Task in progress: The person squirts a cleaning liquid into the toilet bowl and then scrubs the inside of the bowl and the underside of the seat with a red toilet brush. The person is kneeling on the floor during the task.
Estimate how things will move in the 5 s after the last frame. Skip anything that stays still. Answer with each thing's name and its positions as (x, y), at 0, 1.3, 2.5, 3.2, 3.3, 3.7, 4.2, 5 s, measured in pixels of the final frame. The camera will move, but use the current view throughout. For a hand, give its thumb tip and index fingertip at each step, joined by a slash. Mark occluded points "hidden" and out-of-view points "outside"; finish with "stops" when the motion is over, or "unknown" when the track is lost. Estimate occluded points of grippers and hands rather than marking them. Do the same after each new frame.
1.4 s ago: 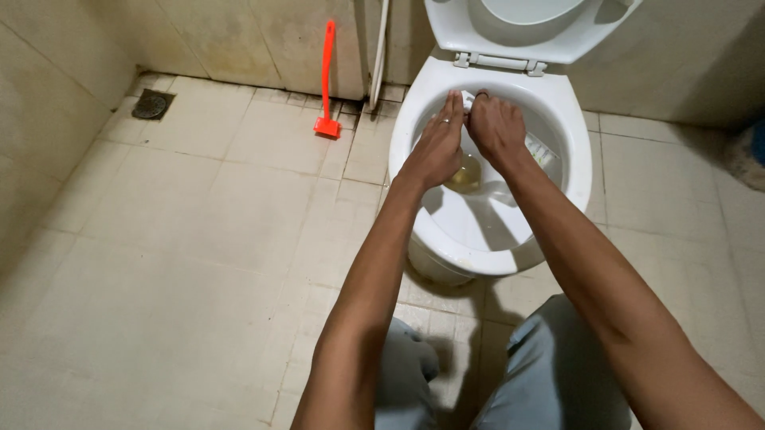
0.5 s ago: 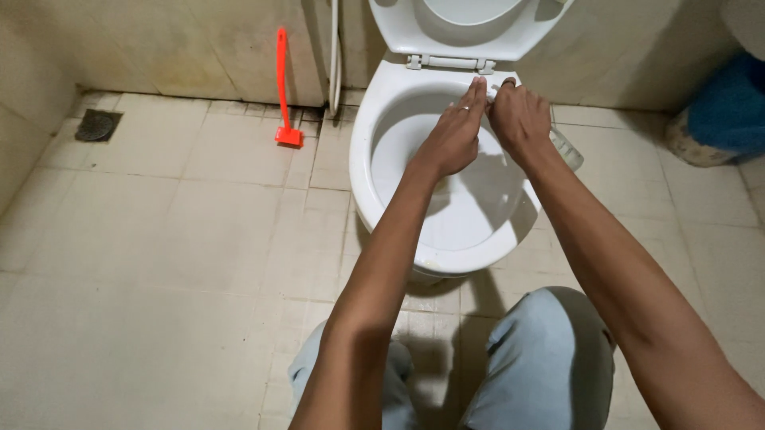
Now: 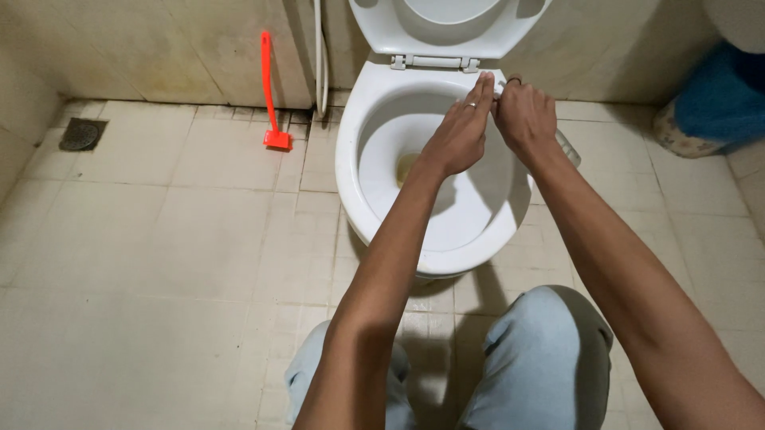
clear pump bottle: (562, 142) (530, 98) outside hidden hidden hidden hidden outside
left hand: (469, 125)/(489, 73) (499, 58)/outside unknown
right hand: (495, 96)/(511, 99) (516, 30)/(533, 17) outside unknown

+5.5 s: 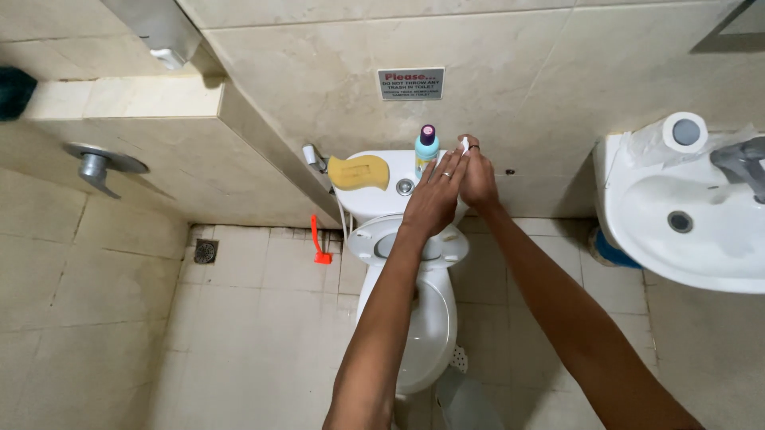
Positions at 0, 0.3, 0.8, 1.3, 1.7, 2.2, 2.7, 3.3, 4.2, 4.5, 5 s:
clear pump bottle: (465, 177) (463, 175) (464, 167) (466, 165) (466, 165) (460, 161) (457, 171) stops
left hand: (445, 193)/(465, 155) (447, 193)/(464, 156) (451, 186)/(465, 149) (454, 184)/(468, 145) (453, 183)/(468, 144) (439, 183)/(451, 146) (401, 206)/(395, 170) (322, 250)/(308, 215) (276, 293)/(255, 262) (259, 296)/(235, 270) (239, 297)/(216, 271)
right hand: (458, 155)/(464, 135) (456, 152)/(463, 137) (457, 149)/(462, 131) (461, 144)/(464, 127) (459, 144)/(467, 126) (451, 151)/(483, 120) (428, 171)/(469, 136) (343, 223)/(380, 186) (285, 275)/(313, 234) (269, 279)/(291, 236) (245, 285)/(267, 243)

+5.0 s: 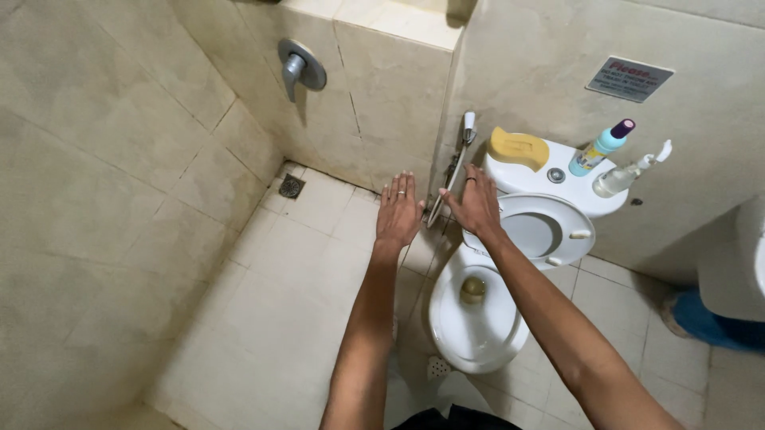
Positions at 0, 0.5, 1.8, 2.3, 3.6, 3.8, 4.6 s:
left hand: (420, 202)/(408, 174) (404, 194)/(393, 167) (398, 210)/(390, 194) (400, 210)/(394, 195) stops
right hand: (438, 191)/(467, 164) (415, 184)/(440, 159) (401, 206)/(412, 188) (401, 212)/(412, 196) (409, 213)/(406, 200) (410, 212)/(406, 201) (412, 218)/(414, 208)

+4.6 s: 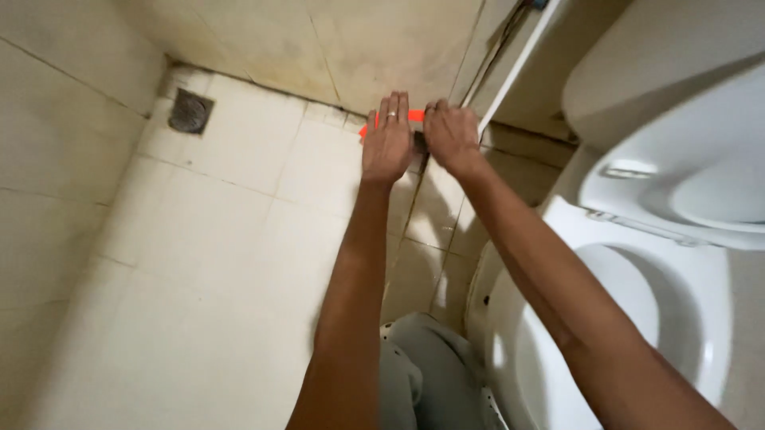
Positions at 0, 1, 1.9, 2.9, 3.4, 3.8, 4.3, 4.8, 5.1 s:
red toilet brush: (415, 116) outside outside outside outside outside outside outside outside
left hand: (410, 128)/(400, 92) (567, 79)/(603, 17) outside outside outside outside outside outside outside
right hand: (433, 133)/(435, 111) (631, 114)/(645, 93) outside outside outside outside outside outside outside

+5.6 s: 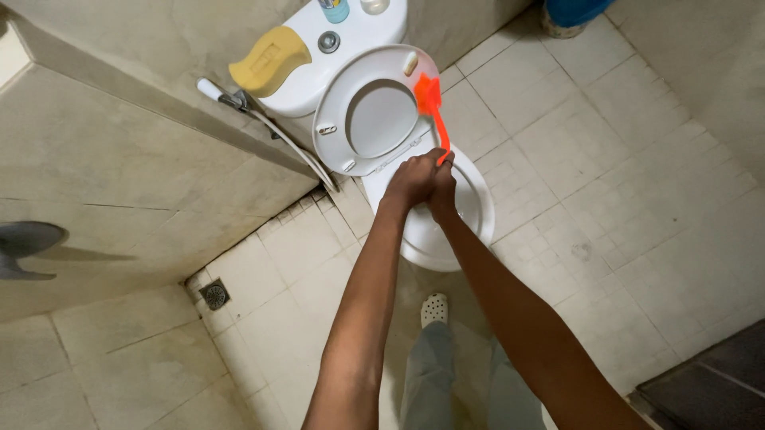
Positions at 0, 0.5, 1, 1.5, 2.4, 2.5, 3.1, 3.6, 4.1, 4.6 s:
red toilet brush: (439, 121) (440, 107) (437, 122) (431, 107) (391, 96) (389, 94) (388, 97) (408, 100) (385, 95) (369, 94)
left hand: (447, 161)/(448, 153) (443, 166)/(442, 146) (439, 164)/(436, 145) (438, 158)/(438, 146) (401, 162)/(398, 142) (404, 164)/(401, 146) (400, 169)/(396, 147) (405, 165)/(407, 150) (405, 175)/(392, 140) (399, 174)/(389, 140)
right hand: (441, 156)/(427, 163) (452, 149)/(422, 161) (449, 148)/(422, 159) (441, 154)/(424, 150) (381, 169)/(399, 147) (399, 164)/(403, 144) (383, 176)/(394, 165) (411, 165)/(398, 153) (409, 166)/(397, 152) (399, 172)/(388, 153)

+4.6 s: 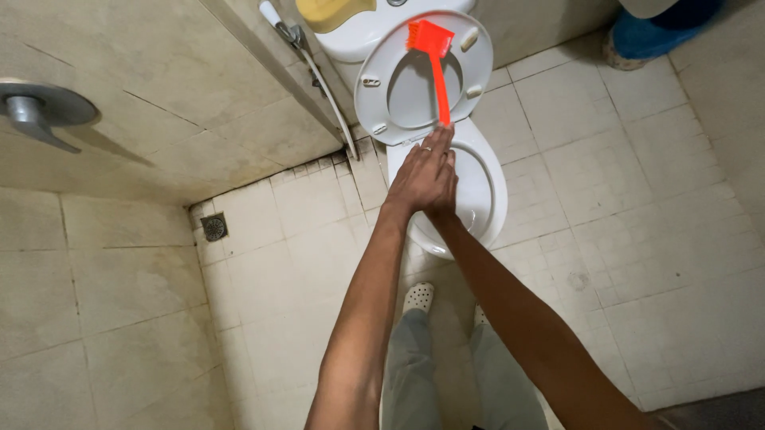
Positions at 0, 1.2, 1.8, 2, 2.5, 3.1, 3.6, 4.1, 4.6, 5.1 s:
red toilet brush: (439, 76) (430, 80) (413, 86) (417, 85) (455, 86) (385, 112) (453, 84) (418, 81) (372, 129) (385, 132)
left hand: (450, 162)/(448, 126) (448, 162)/(441, 126) (449, 157)/(435, 121) (449, 155)/(438, 120) (460, 156)/(459, 128) (417, 176)/(409, 146) (462, 153)/(458, 125) (440, 158)/(435, 127) (418, 176)/(406, 150) (427, 178)/(412, 151)
right hand: (445, 162)/(438, 140) (420, 175)/(427, 154) (430, 164)/(449, 133) (448, 152)/(448, 132) (460, 144)/(458, 132) (422, 161)/(423, 141) (458, 144)/(459, 125) (440, 149)/(434, 130) (419, 173)/(413, 147) (437, 154)/(429, 140)

